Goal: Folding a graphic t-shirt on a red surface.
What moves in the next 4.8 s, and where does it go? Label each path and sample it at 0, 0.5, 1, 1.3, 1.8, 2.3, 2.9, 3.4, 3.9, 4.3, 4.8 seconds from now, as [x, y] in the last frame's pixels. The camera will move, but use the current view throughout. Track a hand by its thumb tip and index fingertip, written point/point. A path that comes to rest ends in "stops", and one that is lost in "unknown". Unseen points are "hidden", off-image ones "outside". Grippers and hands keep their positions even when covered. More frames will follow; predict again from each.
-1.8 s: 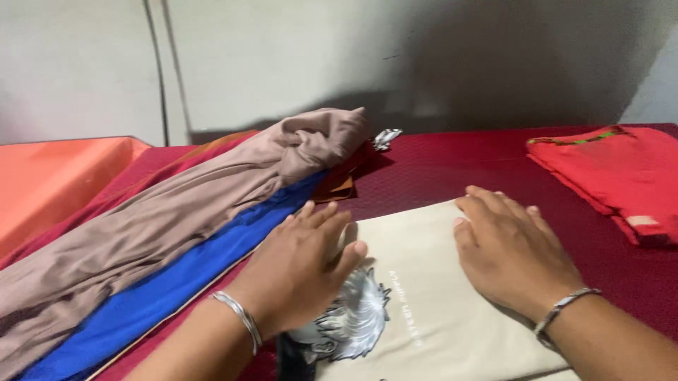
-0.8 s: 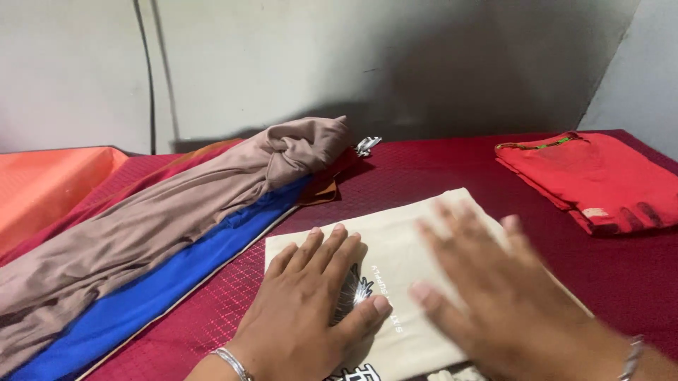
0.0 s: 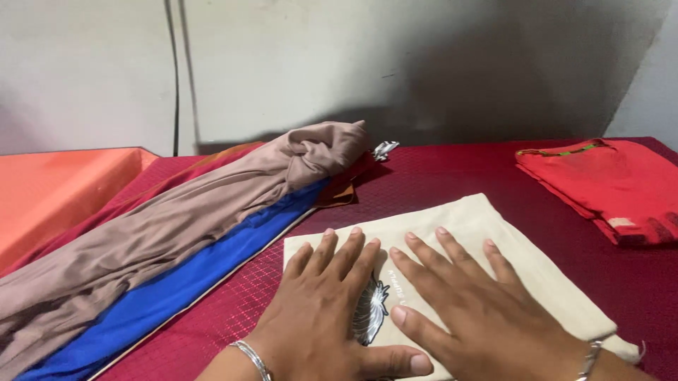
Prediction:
cream graphic t-shirt: [440, 298] [440, 298] [440, 298] [440, 298] [440, 298] [440, 298] [434, 291] [428, 296] stops
left hand: [414, 367]/[368, 247] [378, 288]/[350, 234] [382, 289]/[350, 237] [380, 289]/[351, 235] [381, 291]/[358, 234] [383, 288]/[359, 233] [322, 253]/[288, 255] [316, 235]/[287, 202] [307, 218]/[269, 220] [303, 204]/[285, 188] [384, 253]/[364, 218]
right hand: [403, 322]/[399, 250] [418, 259]/[438, 200] [439, 245]/[444, 200] [440, 243]/[446, 201] [433, 244]/[446, 209] [444, 248]/[447, 204] [406, 254]/[412, 213] [410, 248]/[422, 208] stops

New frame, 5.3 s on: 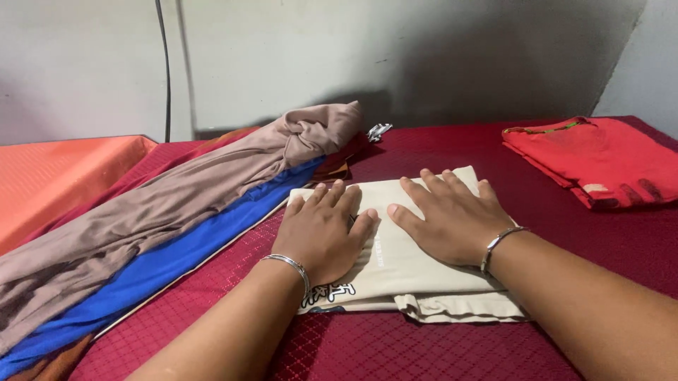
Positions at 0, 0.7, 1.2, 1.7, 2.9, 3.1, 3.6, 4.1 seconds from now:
right hand: [394, 211]/[410, 178] [360, 209]/[374, 163] [390, 208]/[408, 176] [350, 220]/[356, 179] [419, 197]/[422, 173] [415, 194]/[430, 160] [415, 179]/[415, 173] [376, 213]/[373, 182]

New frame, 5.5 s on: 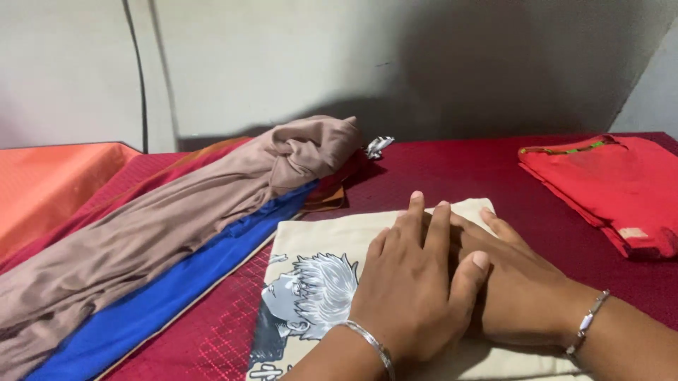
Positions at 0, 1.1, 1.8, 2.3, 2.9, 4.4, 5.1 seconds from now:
left hand: [475, 256]/[433, 204] [354, 274]/[337, 238] [434, 258]/[402, 214] [385, 275]/[362, 235] [452, 262]/[414, 219] [460, 268]/[415, 220] [472, 265]/[442, 212]
right hand: [440, 300]/[410, 237] [422, 303]/[420, 215] [429, 304]/[423, 217] [430, 302]/[421, 217] [436, 277]/[417, 222] [451, 264]/[426, 218] [465, 258]/[437, 223]

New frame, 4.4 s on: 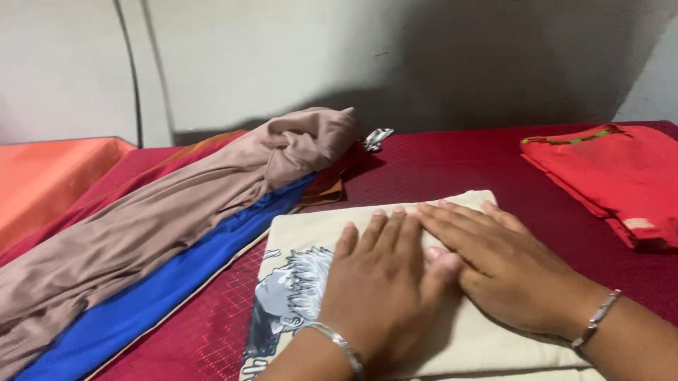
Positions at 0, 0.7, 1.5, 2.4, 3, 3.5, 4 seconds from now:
left hand: [450, 264]/[407, 216] [460, 260]/[433, 209] [457, 251]/[430, 205] [430, 271]/[408, 222] [465, 263]/[425, 204] [328, 274]/[322, 234] [435, 272]/[414, 223]
right hand: [443, 260]/[419, 215] [456, 254]/[430, 220] [455, 254]/[432, 208] [441, 256]/[430, 217] [459, 263]/[432, 212] [431, 259]/[423, 217] [438, 263]/[423, 217]

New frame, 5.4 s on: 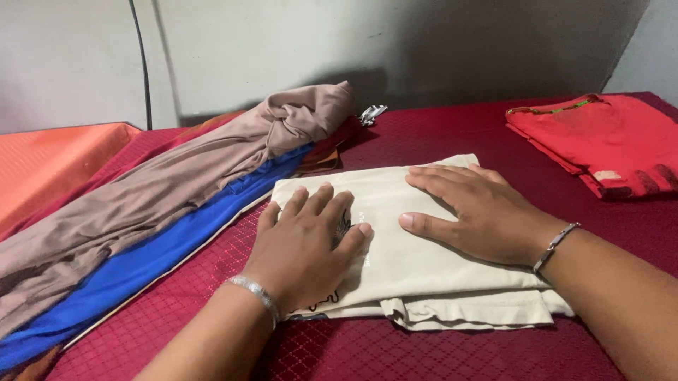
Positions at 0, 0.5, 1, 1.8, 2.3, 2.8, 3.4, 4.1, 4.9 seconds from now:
left hand: [366, 230]/[348, 193] [442, 215]/[425, 176] [394, 178]/[365, 144] [396, 162]/[380, 150] [400, 192]/[384, 165] [304, 230]/[301, 207] [350, 216]/[340, 191] [335, 214]/[329, 189] [347, 210]/[338, 188]
right hand: [408, 222]/[412, 175] [438, 226]/[409, 192] [416, 226]/[417, 176] [422, 258]/[409, 177] [421, 255]/[411, 176] [420, 255]/[410, 181] [416, 248]/[408, 180] [417, 254]/[411, 180] [422, 269]/[411, 183]

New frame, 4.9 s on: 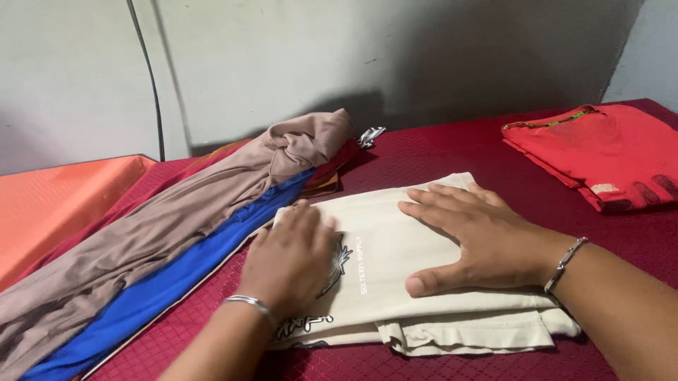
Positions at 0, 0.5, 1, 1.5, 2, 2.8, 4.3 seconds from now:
left hand: [339, 234]/[331, 211] [369, 243]/[343, 211] [326, 229]/[295, 209] [327, 231]/[298, 199] [319, 238]/[300, 203] [330, 229]/[293, 199] [343, 234]/[317, 201]
right hand: [416, 292]/[403, 203] [422, 296]/[410, 204] [422, 294]/[411, 207] [406, 270]/[405, 203] [306, 231]/[321, 203] [362, 250]/[371, 207] [370, 220]/[384, 184]

